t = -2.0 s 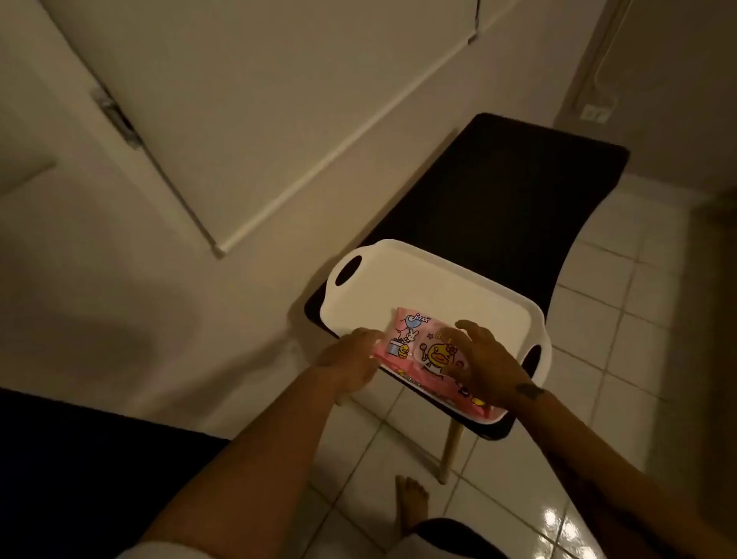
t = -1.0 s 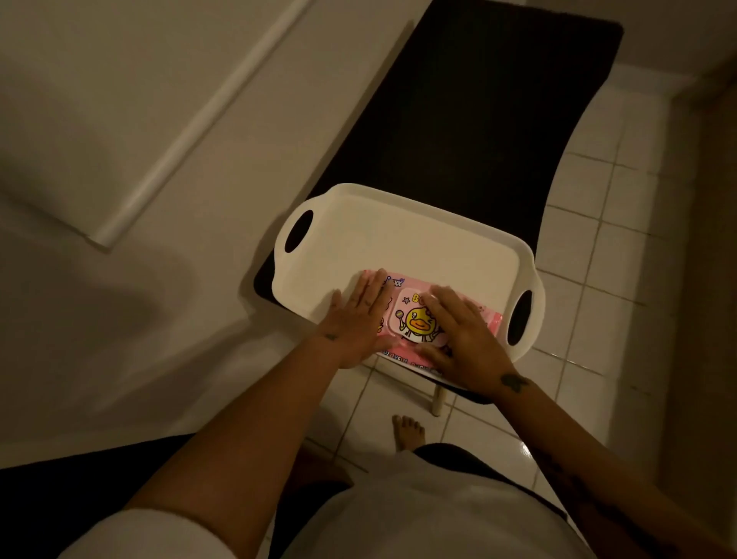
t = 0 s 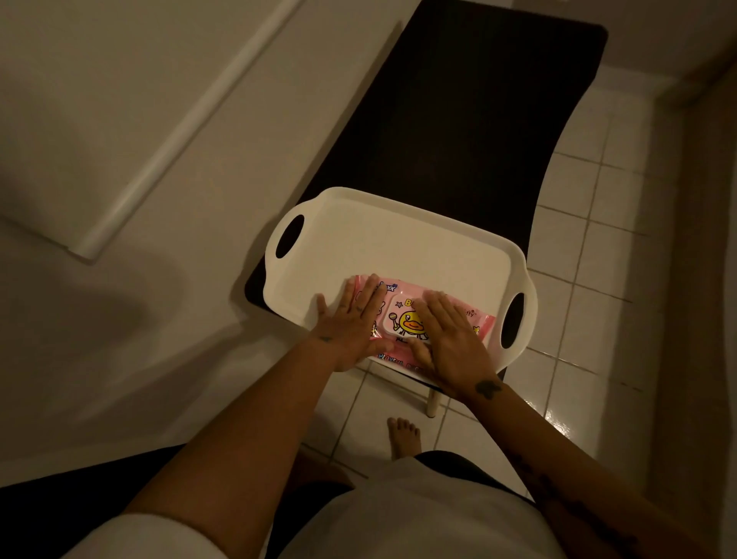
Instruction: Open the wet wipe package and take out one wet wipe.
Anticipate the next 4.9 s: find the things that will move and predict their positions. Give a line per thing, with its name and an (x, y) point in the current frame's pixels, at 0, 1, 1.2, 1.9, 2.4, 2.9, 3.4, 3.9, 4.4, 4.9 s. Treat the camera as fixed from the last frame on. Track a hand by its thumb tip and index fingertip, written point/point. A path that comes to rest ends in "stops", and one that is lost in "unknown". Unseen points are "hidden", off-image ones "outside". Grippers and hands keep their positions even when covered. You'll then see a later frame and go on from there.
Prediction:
pink wet wipe package: (412, 325) (413, 325) (415, 327) (416, 327) (412, 327) (416, 330) (420, 331) (417, 335) (418, 345) (417, 330)
white wet wipe: hidden (413, 319) (413, 319) (413, 319) (413, 317) (431, 313) (444, 308) (428, 307) (411, 324) (382, 326)
left hand: (392, 344)/(379, 282) (389, 343)/(385, 278) (401, 336)/(408, 290) (405, 334)/(404, 307) (399, 333)/(392, 291) (402, 343)/(383, 285) (404, 348)/(391, 296) (388, 311)/(390, 294) (394, 319)/(388, 323) (350, 306)/(350, 297)
right hand: (408, 335)/(418, 294) (427, 333)/(443, 285) (429, 335)/(444, 287) (428, 338)/(443, 288) (423, 324)/(421, 313) (449, 317)/(449, 313) (481, 311)/(477, 313) (464, 305)/(459, 307) (431, 316)/(433, 307) (431, 277)/(441, 256)

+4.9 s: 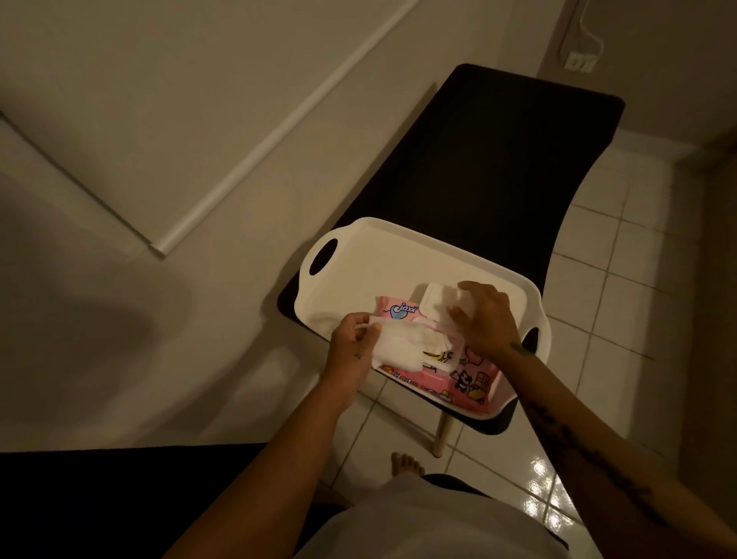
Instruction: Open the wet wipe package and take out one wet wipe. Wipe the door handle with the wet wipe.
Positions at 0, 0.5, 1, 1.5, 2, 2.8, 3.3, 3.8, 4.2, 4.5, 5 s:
pink wet wipe package: (434, 353) (431, 352) (435, 347) (436, 348) (416, 355) (416, 355) (416, 355) (416, 355) hidden hidden hidden
white wet wipe: (402, 343) (380, 331) (375, 336) (375, 337) (385, 349) (386, 342) (348, 307) (102, 378) outside hidden hidden
left hand: (375, 321)/(375, 315) (355, 321)/(356, 314) (364, 341)/(358, 324) (370, 349)/(361, 322) (375, 348)/(373, 328) (346, 296)/(359, 319) (333, 326)/(319, 312) (67, 383)/(8, 363) outside unknown
right hand: (450, 304)/(461, 286) (439, 323)/(435, 308) (429, 380)/(421, 359) (427, 380)/(421, 359) (432, 330)/(418, 326) (418, 297)/(402, 306) (358, 245)/(343, 264) (146, 246)/(124, 278) outside unknown

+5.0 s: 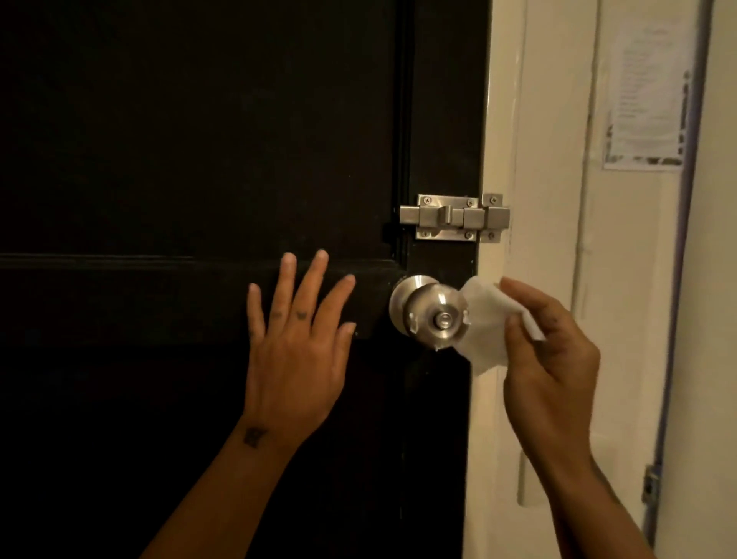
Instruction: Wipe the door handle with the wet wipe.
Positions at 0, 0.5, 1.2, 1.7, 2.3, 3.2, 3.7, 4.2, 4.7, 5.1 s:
white wet wipe: (489, 323) (446, 325) (447, 310) (427, 311) (450, 315) (460, 345) (458, 348) (465, 338) (464, 336) (466, 326)
left hand: (349, 323)/(341, 281) (349, 311)/(338, 258) (349, 308)/(337, 257) (349, 308)/(336, 257) (352, 305)/(329, 261) (364, 280)/(342, 232) stops
right hand: (501, 309)/(502, 275) (440, 331)/(441, 281) (445, 317)/(440, 272) (427, 319)/(421, 272) (450, 329)/(453, 277) (460, 356)/(475, 307) (460, 358)/(479, 309) (469, 345)/(478, 300) (479, 333)/(482, 294) (473, 311)/(468, 310)

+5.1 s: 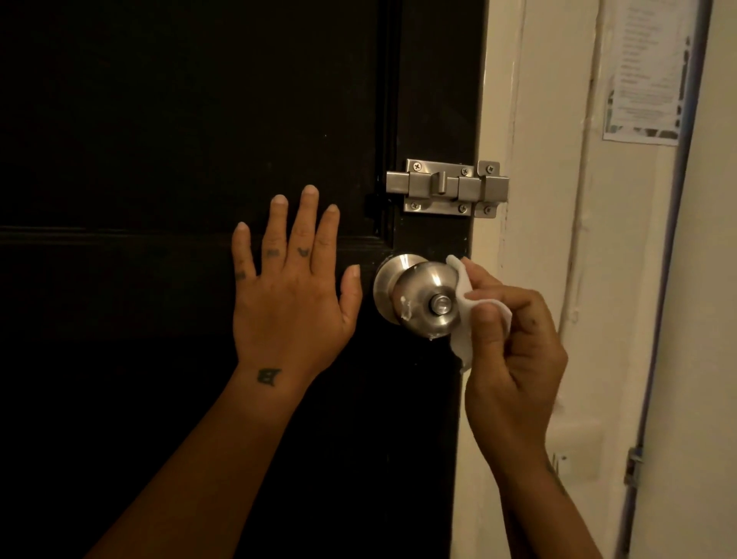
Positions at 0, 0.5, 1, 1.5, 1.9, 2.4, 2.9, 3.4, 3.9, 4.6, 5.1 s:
white wet wipe: (468, 311) (480, 305) (470, 298) (464, 291) (457, 277) (435, 267) (432, 255) (416, 308) (416, 307) (405, 305) (390, 311)
right hand: (475, 294)/(471, 292) (475, 284)/(500, 261) (467, 271)/(469, 258) (466, 270)/(453, 257) (465, 268)/(455, 250) (440, 250)/(418, 246) (434, 245)/(417, 244) (424, 294)/(401, 282) (431, 304)/(399, 284) (438, 318)/(402, 305) (400, 336)/(382, 323)

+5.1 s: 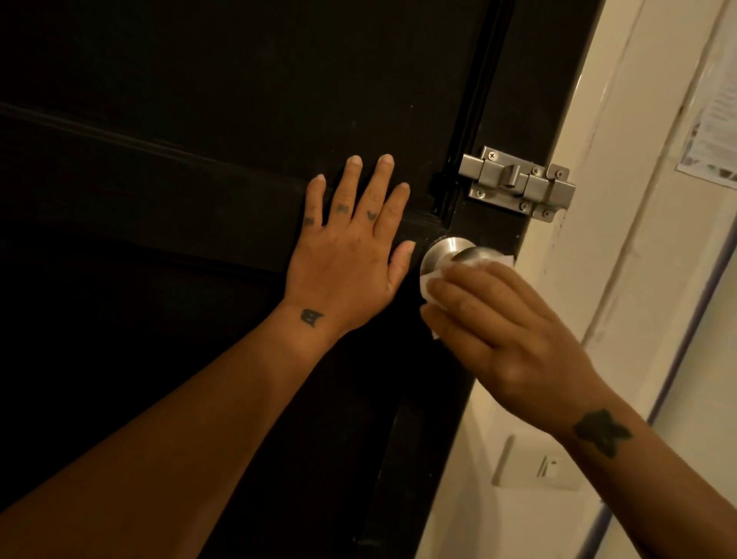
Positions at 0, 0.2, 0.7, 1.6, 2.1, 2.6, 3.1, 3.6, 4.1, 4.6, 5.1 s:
white wet wipe: (439, 285) (448, 291) (463, 299) (460, 353) (502, 316) (525, 311) (492, 325) (543, 320) (509, 266) (489, 262) (492, 265)
right hand: (443, 310)/(428, 294) (458, 313)/(443, 295) (463, 328)/(443, 313) (461, 356)/(458, 356) (517, 299)/(506, 303) (561, 295)/(543, 288) (478, 324)/(508, 291) (522, 309)/(523, 296) (525, 266)/(523, 251) (468, 285)/(473, 265) (492, 277)/(491, 265)

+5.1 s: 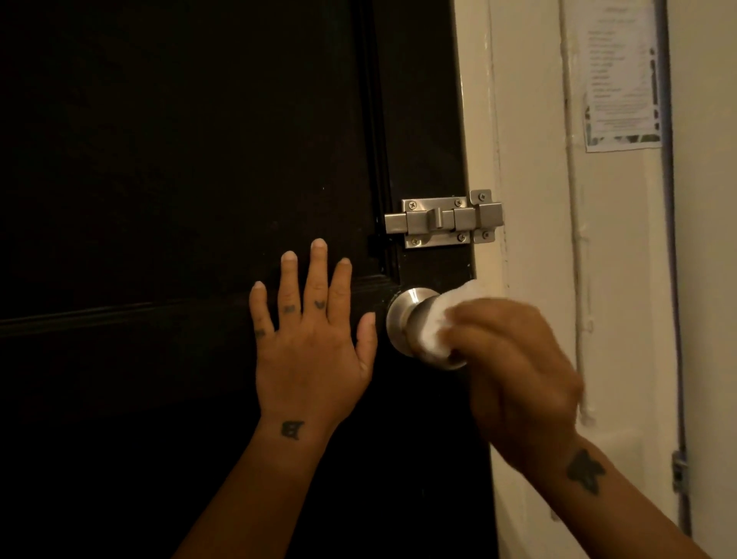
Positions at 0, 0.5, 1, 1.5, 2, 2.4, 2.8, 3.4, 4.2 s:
white wet wipe: (443, 318) (435, 300) (450, 296) (445, 283) (474, 309) (487, 317) (503, 345) (493, 306) (464, 305)
right hand: (445, 333)/(444, 315) (439, 278)/(422, 283) (406, 290)/(412, 286) (453, 285)/(436, 259) (489, 327)/(464, 305) (502, 342)/(490, 309) (509, 341)/(516, 320) (490, 299)/(486, 282) (473, 310)/(455, 288)

